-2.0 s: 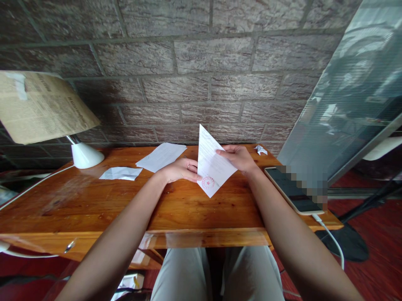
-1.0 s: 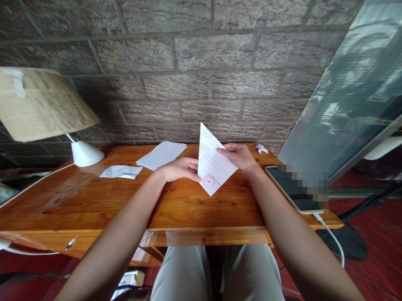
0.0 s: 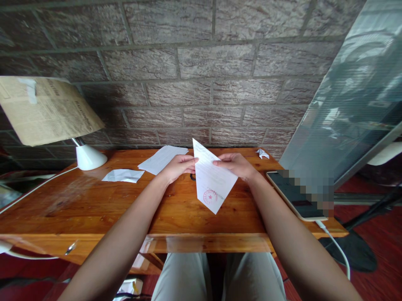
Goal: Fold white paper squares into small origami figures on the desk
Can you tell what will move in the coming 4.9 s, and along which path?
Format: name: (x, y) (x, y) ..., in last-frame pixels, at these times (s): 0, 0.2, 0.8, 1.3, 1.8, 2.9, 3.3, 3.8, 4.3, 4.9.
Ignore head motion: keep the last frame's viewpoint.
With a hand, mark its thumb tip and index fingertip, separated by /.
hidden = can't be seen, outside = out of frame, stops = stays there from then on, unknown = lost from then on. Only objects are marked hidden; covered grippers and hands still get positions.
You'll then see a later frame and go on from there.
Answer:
folded white paper with red stamp: (212, 177) (212, 184) (209, 206) (219, 200) (229, 191) (196, 156) (199, 156) (199, 176) (200, 163) (216, 170)
left hand: (201, 159)/(201, 163) (197, 153)/(197, 157) (209, 166)/(208, 166) (212, 176)/(211, 176) (209, 200)/(209, 197) (181, 138)/(202, 147) (198, 157)/(201, 153) (200, 155)/(201, 155) (186, 144)/(188, 146) (192, 159)/(194, 155)
right hand: (213, 162)/(214, 163) (211, 169)/(212, 169) (207, 162)/(206, 164) (213, 154)/(213, 157) (230, 144)/(231, 145) (206, 161)/(201, 158) (202, 164)/(203, 153) (207, 169)/(205, 165) (206, 162)/(205, 158) (218, 158)/(216, 155)

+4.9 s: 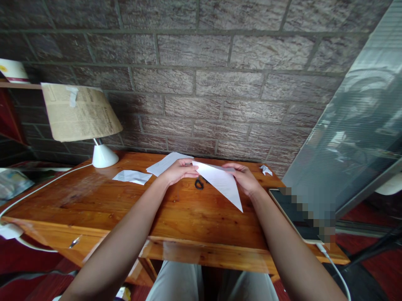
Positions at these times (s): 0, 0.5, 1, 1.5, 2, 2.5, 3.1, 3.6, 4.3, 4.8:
folded white paper with red stamp: (221, 181) (206, 189) (197, 196) (200, 193) (201, 191) (202, 192) (201, 193) (202, 192) (195, 189) (195, 189)
left hand: (199, 168)/(201, 165) (199, 168)/(196, 168) (205, 174)/(201, 175) (209, 168)/(208, 168) (206, 168)/(205, 168) (207, 166)/(206, 168) (206, 164)/(206, 167) (206, 168)/(204, 168) (202, 166)/(198, 165) (201, 166)/(198, 165)
right hand: (224, 170)/(222, 167) (216, 178)/(213, 179) (206, 182)/(202, 184) (205, 180)/(205, 181) (207, 179)/(204, 185) (205, 181)/(204, 185) (205, 182)/(204, 186) (208, 177)/(205, 186) (204, 185)/(204, 189) (205, 184)/(205, 188)

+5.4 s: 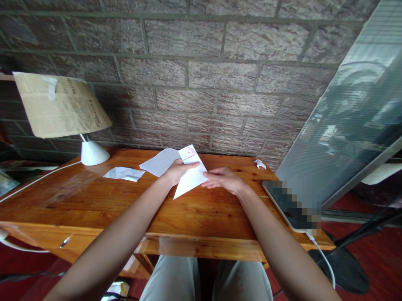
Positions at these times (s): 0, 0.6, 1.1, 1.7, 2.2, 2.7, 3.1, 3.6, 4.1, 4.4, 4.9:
folded white paper with red stamp: (191, 173) (190, 173) (198, 186) (194, 195) (192, 185) (185, 176) (188, 177) (197, 192) (183, 179) (188, 168) (197, 177)
left hand: (201, 165)/(200, 164) (197, 159)/(195, 158) (207, 171)/(207, 166) (206, 164)/(205, 167) (198, 155)/(197, 157) (181, 147)/(178, 152) (186, 147)/(185, 152) (204, 159)/(202, 161) (186, 150)/(182, 154) (188, 152)/(186, 152) (205, 173)/(206, 169)
right hand: (203, 174)/(201, 178) (203, 179)/(200, 179) (207, 166)/(205, 167) (202, 170)/(200, 174) (199, 174)/(199, 176) (200, 179)/(202, 181) (206, 162)/(201, 169) (202, 170)/(200, 171) (196, 179)/(198, 182) (202, 173)/(201, 175) (207, 164)/(206, 166)

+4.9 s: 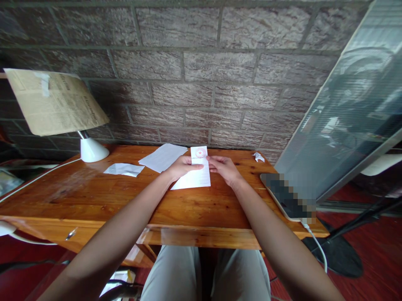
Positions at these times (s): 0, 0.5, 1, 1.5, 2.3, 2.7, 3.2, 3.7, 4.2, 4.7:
folded white paper with red stamp: (195, 171) (195, 169) (174, 154) (186, 187) (178, 183) (178, 183) (178, 187) (183, 180) (179, 186) (186, 180)
black-handled scissors: hidden hidden (192, 168) (202, 173) (219, 166) (219, 166) (219, 166) (219, 166) (219, 166) (222, 167)
left hand: (203, 167)/(204, 163) (200, 160)/(200, 161) (180, 150)/(176, 146) (182, 180)/(183, 162) (194, 216)/(202, 195) (193, 225)/(199, 194) (190, 242)/(196, 202) (200, 193)/(196, 178) (189, 236)/(194, 202) (186, 187)/(189, 179)
right hand: (205, 157)/(204, 160) (204, 163)/(205, 162) (198, 170)/(199, 163) (212, 175)/(210, 174) (205, 190)/(196, 180) (198, 188)/(188, 181) (196, 178)/(192, 171) (196, 176)/(195, 168) (196, 176)/(193, 168) (229, 169)/(231, 170)

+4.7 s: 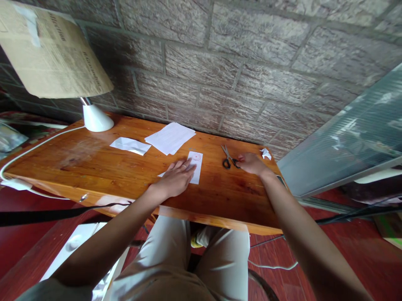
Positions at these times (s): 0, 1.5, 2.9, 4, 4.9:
folded white paper with red stamp: (192, 167) (200, 192) (201, 192) stops
black-handled scissors: (229, 159) (214, 254) (213, 259) (210, 254) (210, 240)
left hand: (192, 175)/(195, 167) (192, 212)/(197, 201) (191, 211)/(200, 200) (196, 208)/(201, 206) (201, 210)/(207, 204)
right hand: (235, 162)/(237, 163) (211, 250)/(212, 261) (212, 257)/(212, 267) (207, 252)/(201, 258) (211, 234)/(202, 239)

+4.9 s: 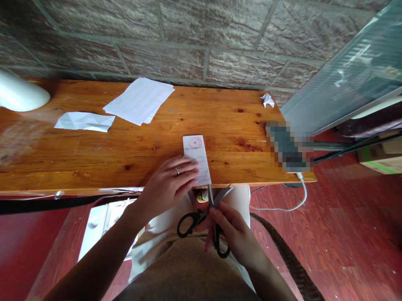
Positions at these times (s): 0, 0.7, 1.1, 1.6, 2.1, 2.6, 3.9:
folded white paper with red stamp: (196, 161) (197, 161) (196, 161) (197, 161) (197, 161) (197, 161) (203, 165)
black-handled scissors: (211, 210) (214, 212) (214, 213) (212, 209) (214, 212) (220, 205) (221, 220)
left hand: (195, 181)/(203, 174) (194, 181)/(203, 173) (194, 182)/(202, 174) (194, 183)/(201, 173) (194, 183)/(201, 174) (193, 182)/(201, 174) (195, 187)/(201, 185)
right hand: (211, 206)/(202, 210) (216, 207)/(209, 218) (216, 211)/(209, 216) (214, 206)/(206, 209) (216, 207)/(207, 210) (222, 202)/(214, 206) (222, 215)/(214, 225)

